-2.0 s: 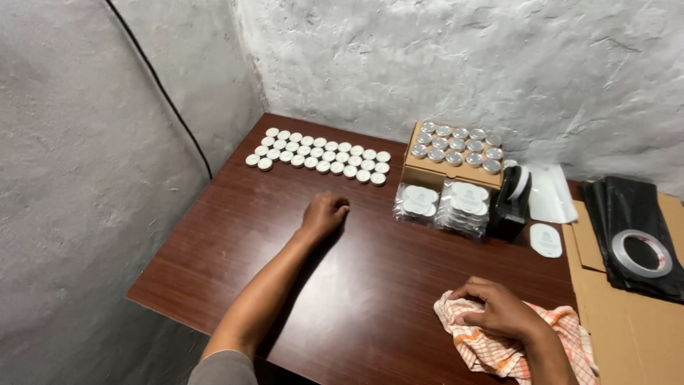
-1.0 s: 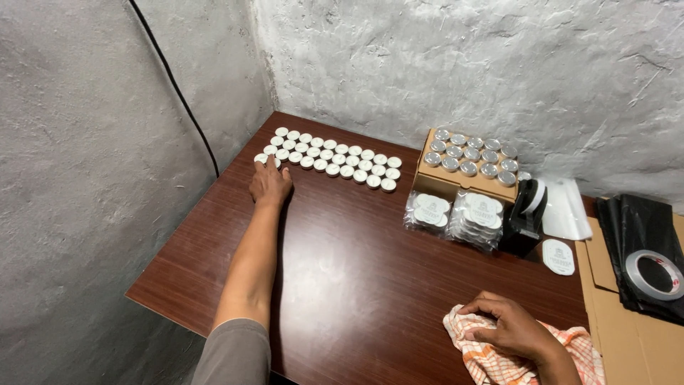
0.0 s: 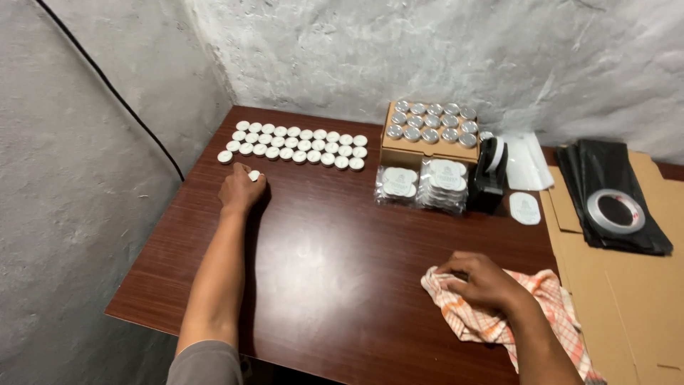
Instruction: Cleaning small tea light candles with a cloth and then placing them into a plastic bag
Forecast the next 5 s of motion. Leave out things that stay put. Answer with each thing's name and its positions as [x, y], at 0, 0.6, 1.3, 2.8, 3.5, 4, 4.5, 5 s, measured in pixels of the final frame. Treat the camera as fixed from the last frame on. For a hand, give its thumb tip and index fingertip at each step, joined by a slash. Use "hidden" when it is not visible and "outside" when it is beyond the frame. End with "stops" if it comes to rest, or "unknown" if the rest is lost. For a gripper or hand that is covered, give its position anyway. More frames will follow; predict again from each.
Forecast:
white tea light candle: [254, 175] [317, 208] [383, 243] [407, 269] [409, 263] stops
orange and white checked cloth: [504, 312] [512, 309] [510, 304] [491, 289] stops
left hand: [262, 176]/[247, 174] [324, 216]/[311, 200] [384, 254]/[381, 234] [405, 281]/[407, 258] [407, 272]/[413, 246] [402, 264]/[406, 247] [402, 270]/[400, 253] [409, 271]/[407, 249]
right hand: [443, 290]/[438, 276] [444, 295]/[436, 273] [426, 284]/[421, 267] [415, 274]/[410, 261] [416, 270]/[414, 252] [414, 271]/[418, 255] [414, 272]/[414, 264] [412, 275]/[410, 265]

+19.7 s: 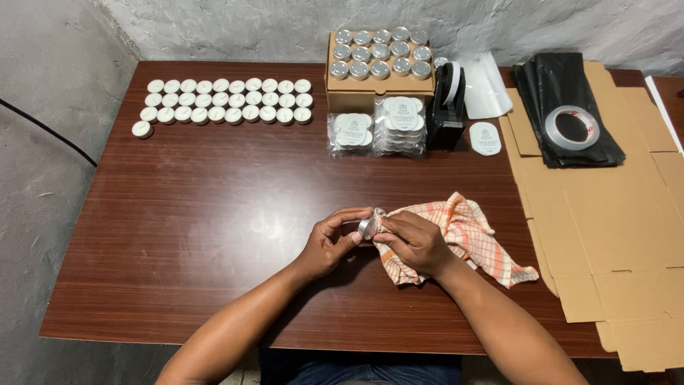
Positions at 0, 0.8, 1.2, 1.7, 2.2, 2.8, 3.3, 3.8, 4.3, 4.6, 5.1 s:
white tea light candle: [366, 228] [365, 218] [358, 199] [370, 178] stops
white tea light candle: [141, 129] [141, 129] [141, 129] [141, 129] [141, 129] [141, 129] [141, 129] [137, 127] [145, 133] [175, 148] [255, 176]
orange and white checked cloth: [450, 237] [453, 237] [476, 234] [477, 234] [476, 235] [458, 231] [452, 229] [449, 218] [445, 223] [452, 228] [461, 235]
left hand: [361, 233]/[368, 211] [366, 229]/[361, 206] [361, 209]/[355, 183] [375, 187]/[370, 160] [377, 190]/[370, 161] [274, 178]/[259, 158] [179, 151]/[157, 142] [153, 129]/[117, 125] [152, 132]/[133, 132] [185, 152]/[166, 145] [264, 183]/[251, 171]
right hand: [377, 233]/[376, 220] [376, 235]/[375, 226] [398, 215]/[398, 210] [398, 217]/[398, 212] [397, 218]/[397, 213] [391, 224]/[391, 211] [390, 224]/[391, 213] [385, 220]/[385, 211] stops

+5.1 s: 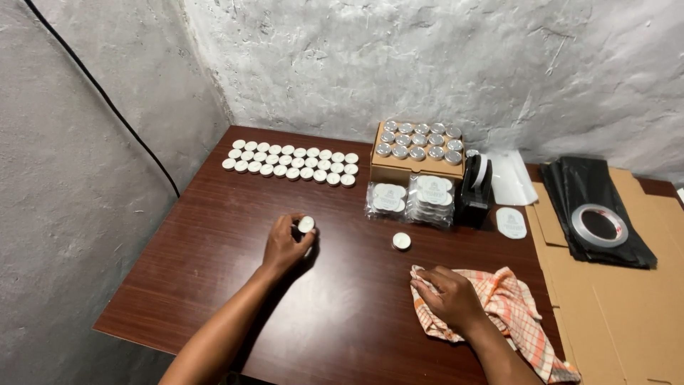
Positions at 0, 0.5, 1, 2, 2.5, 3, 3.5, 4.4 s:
white tea light candle: [306, 225] [370, 252] [397, 273] [396, 284] [399, 283] [398, 282] [397, 280] [398, 274]
orange and white checked cloth: [488, 308] [489, 307] [488, 303] [476, 297] stops
left hand: [313, 231]/[303, 220] [374, 264]/[370, 244] [397, 283]/[397, 260] [400, 292]/[405, 270] [399, 291]/[404, 260] [398, 289]/[404, 267] [397, 286]/[402, 266] [394, 281]/[396, 259]
right hand: [414, 285]/[415, 274] [415, 284]/[413, 275] [416, 282]/[410, 273] [406, 283]/[401, 275] [408, 281]/[404, 272] stops

